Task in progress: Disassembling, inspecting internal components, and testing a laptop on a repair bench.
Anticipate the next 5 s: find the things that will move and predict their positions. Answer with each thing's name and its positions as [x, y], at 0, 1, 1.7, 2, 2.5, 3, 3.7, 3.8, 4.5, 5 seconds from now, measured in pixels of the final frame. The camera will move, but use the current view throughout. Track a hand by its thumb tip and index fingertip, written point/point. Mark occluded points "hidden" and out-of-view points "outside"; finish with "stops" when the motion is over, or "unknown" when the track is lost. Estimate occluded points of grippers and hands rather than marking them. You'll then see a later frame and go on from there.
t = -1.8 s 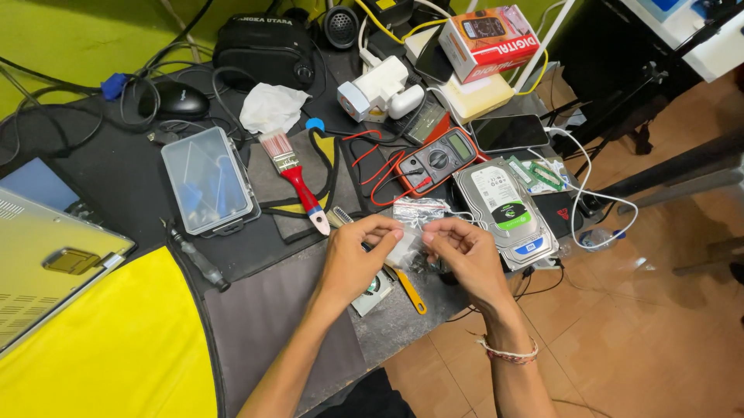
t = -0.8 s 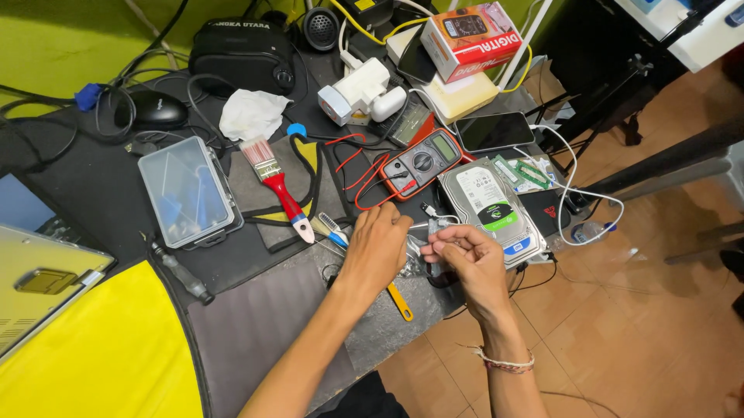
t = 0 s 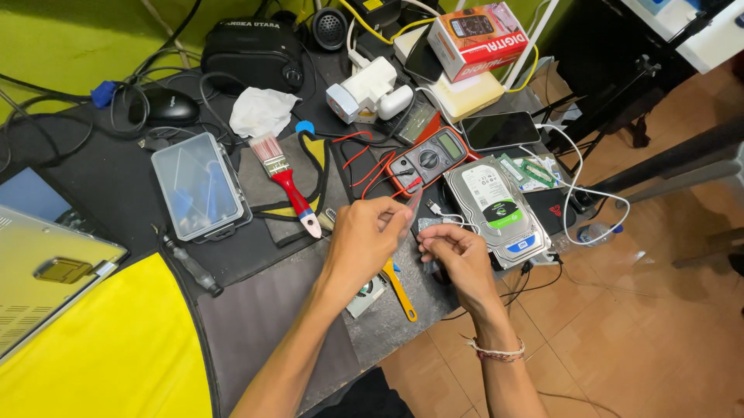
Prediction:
small clear zip bag: [410, 211] [401, 220] [394, 225] [396, 208] [394, 221] [392, 204] [391, 226] [390, 225] [393, 224] [398, 221]
left hand: [406, 215]/[413, 216] [415, 227]/[409, 218] [387, 222]/[391, 223] [395, 215]/[378, 224] [398, 228]/[391, 236] [389, 214]/[381, 226] [382, 221]/[390, 231] [385, 218]/[391, 232] [417, 261]/[399, 183] [421, 240]/[404, 191]
right hand: [426, 242]/[422, 234] [405, 215]/[406, 223] [400, 213]/[398, 221] [402, 215]/[399, 225] [406, 209]/[398, 219] [401, 208]/[400, 221] [387, 222]/[391, 240] [395, 219]/[397, 236] [406, 215]/[403, 230] [411, 161]/[392, 189]

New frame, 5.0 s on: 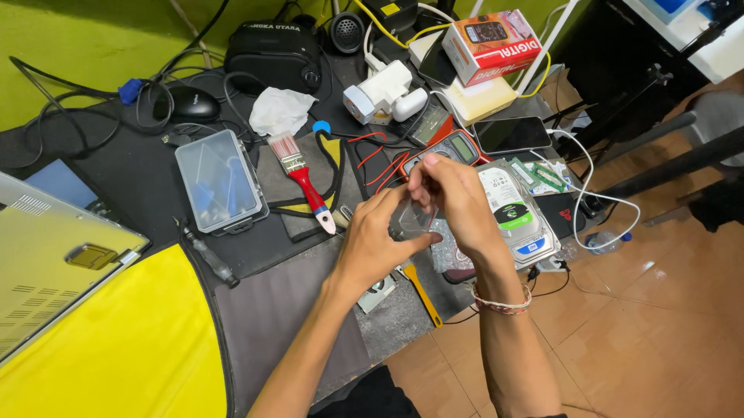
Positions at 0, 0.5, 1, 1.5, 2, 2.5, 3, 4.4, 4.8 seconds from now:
small clear zip bag: [413, 218] [406, 218] [401, 214] [401, 214] [407, 221] [409, 219] [411, 221] [360, 263] [368, 227]
left hand: [434, 238]/[418, 189] [432, 235]/[413, 189] [426, 247]/[395, 174] [427, 236]/[400, 174] [402, 212]/[405, 199] [398, 202]/[399, 204] [410, 208]/[412, 209] [346, 251]/[337, 238] [362, 242]/[357, 223]
right hand: [427, 160]/[408, 186] [422, 198]/[416, 168] [410, 179]/[429, 164] [412, 184]/[423, 166] [425, 213]/[420, 203] [423, 205]/[419, 203] [423, 205]/[421, 201] [360, 253]/[371, 257] [416, 231]/[421, 237]

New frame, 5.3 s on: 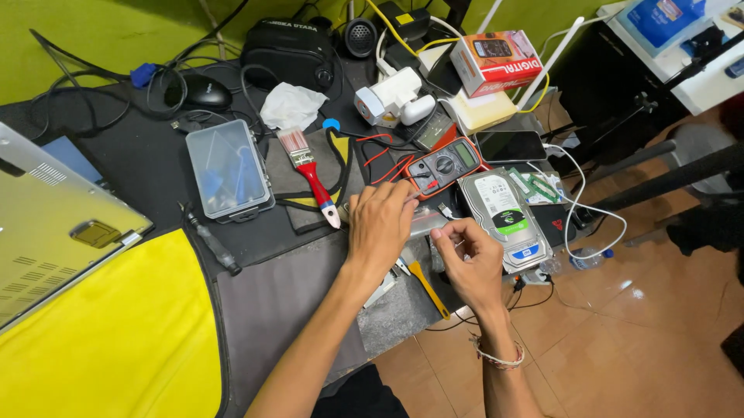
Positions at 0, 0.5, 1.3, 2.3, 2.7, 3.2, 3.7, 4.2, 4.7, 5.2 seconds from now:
silver Acer laptop: [53, 223] [53, 223] [53, 223] [53, 223] [53, 223] [53, 223] [53, 223] [53, 223] outside outside
yellow microfiber cloth: [119, 339] [119, 339] [119, 339] [119, 339] [119, 339] [98, 386] outside outside stops
left hand: [414, 206]/[412, 198] [351, 243]/[379, 212] [381, 238]/[378, 230] [364, 204]/[369, 177] [272, 247]/[274, 249] [62, 409]/[4, 374] outside outside outside outside
right hand: [437, 229]/[440, 237] [414, 247]/[416, 247] [395, 258]/[391, 257] [386, 254]/[381, 255] [282, 265]/[286, 277] outside/[86, 395] [98, 381]/[123, 373] [79, 338]/[62, 305] [42, 250]/[32, 183] [151, 210]/[133, 221]

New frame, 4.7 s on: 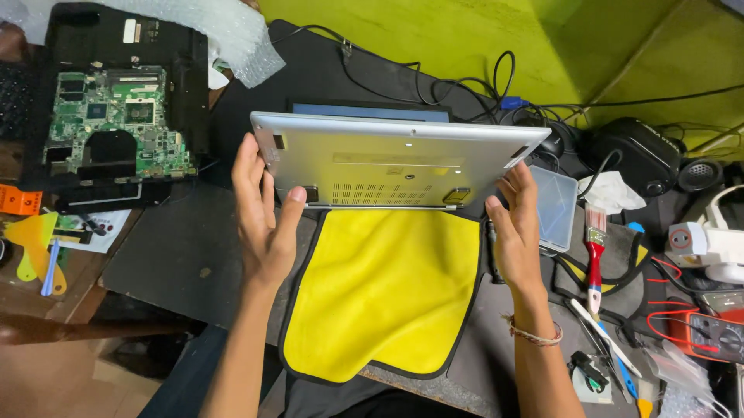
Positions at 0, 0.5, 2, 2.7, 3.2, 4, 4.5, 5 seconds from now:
silver Acer laptop: [393, 160] [380, 194] [391, 197] [396, 193] stops
left hand: [300, 191]/[249, 139] [219, 235]/[259, 221] [387, 297]/[348, 281] [372, 274]/[283, 224] [372, 285]/[293, 235] [365, 294]/[293, 245] [356, 298]/[290, 249] [350, 303]/[291, 254]
right hand: [492, 201]/[517, 160] [561, 221]/[522, 213] [498, 234]/[478, 202] [400, 315]/[402, 268] [411, 310]/[401, 258] [412, 306]/[395, 267] [413, 307]/[397, 275] [415, 309]/[386, 262]

